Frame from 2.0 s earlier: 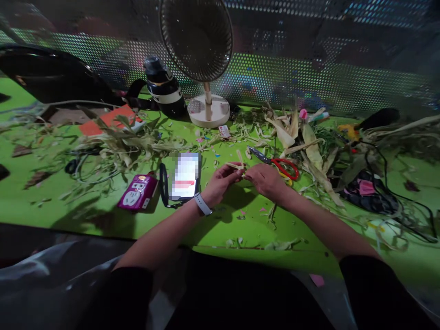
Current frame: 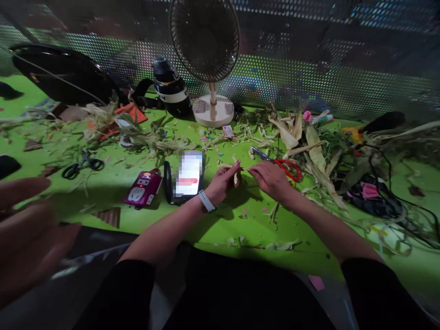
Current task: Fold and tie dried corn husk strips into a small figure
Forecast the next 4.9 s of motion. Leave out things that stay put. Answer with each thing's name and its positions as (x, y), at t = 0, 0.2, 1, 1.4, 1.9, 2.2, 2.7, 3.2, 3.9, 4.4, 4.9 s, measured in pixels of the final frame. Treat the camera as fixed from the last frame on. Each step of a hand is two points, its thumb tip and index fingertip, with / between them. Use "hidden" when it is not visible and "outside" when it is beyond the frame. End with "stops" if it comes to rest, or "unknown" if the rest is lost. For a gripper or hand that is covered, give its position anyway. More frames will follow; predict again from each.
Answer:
left hand: (242, 163)/(240, 175) (243, 166)/(242, 170) (242, 166)/(241, 168) (242, 166)/(242, 166) (244, 167)/(239, 171) (243, 167)/(238, 171) (242, 167)/(242, 166) (243, 166)/(244, 168) (242, 165)/(239, 170) stops
right hand: (251, 173)/(250, 173) (250, 173)/(249, 173) (250, 173)/(249, 173) (252, 171)/(252, 173) (251, 171)/(253, 175) (250, 173)/(252, 177) (251, 173)/(251, 176) (252, 171)/(252, 172) (250, 176)/(248, 167) (249, 182)/(246, 169) (249, 180)/(242, 174)

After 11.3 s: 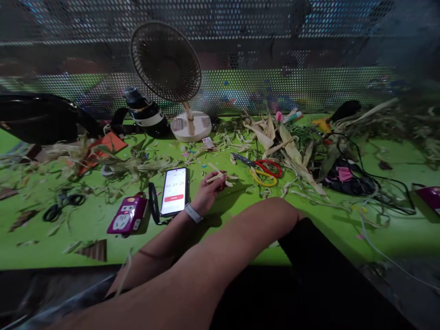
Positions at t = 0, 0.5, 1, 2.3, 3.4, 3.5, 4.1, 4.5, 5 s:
left hand: (225, 177)/(224, 175) (227, 177)/(225, 174) (216, 173)/(219, 171) (218, 172)/(218, 168) (219, 172)/(219, 168) (219, 172)/(219, 168) (219, 173)/(218, 169) stops

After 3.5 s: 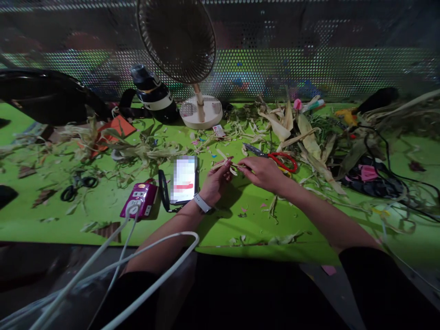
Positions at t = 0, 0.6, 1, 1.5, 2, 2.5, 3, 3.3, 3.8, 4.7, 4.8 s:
right hand: (240, 169)/(237, 166) (240, 168)/(237, 166) (240, 169)/(237, 165) (236, 178)/(235, 167) (239, 171)/(235, 168) (240, 168)/(238, 167) (238, 174)/(234, 170) (241, 172)/(236, 166) (244, 166)/(240, 162) stops

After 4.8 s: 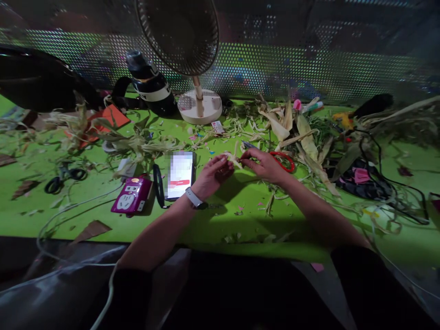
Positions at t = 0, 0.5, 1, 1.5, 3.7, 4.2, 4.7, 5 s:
small folded corn husk figure: (234, 159) (237, 167) (236, 167) (234, 166) (237, 165) (255, 167) (245, 167) (239, 166)
left hand: (230, 161)/(231, 157) (237, 167)/(237, 161) (237, 168)/(234, 162) (235, 167)/(234, 162) (239, 165)/(239, 163) (259, 166)/(257, 166) (244, 166)/(246, 168) (240, 166)/(241, 163)

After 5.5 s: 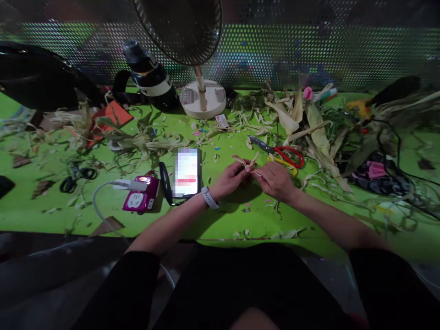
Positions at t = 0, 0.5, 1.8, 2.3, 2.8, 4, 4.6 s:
left hand: (254, 169)/(254, 167) (251, 168)/(253, 167) (254, 169)/(256, 173) (253, 172)/(257, 172) (248, 166)/(249, 174) (252, 170)/(250, 163) (250, 177)/(249, 170)
right hand: (254, 175)/(253, 177) (267, 169)/(262, 165) (254, 176)/(255, 172) (260, 166)/(260, 168) (261, 173)/(254, 161) (252, 177)/(249, 177) (252, 175)/(251, 177)

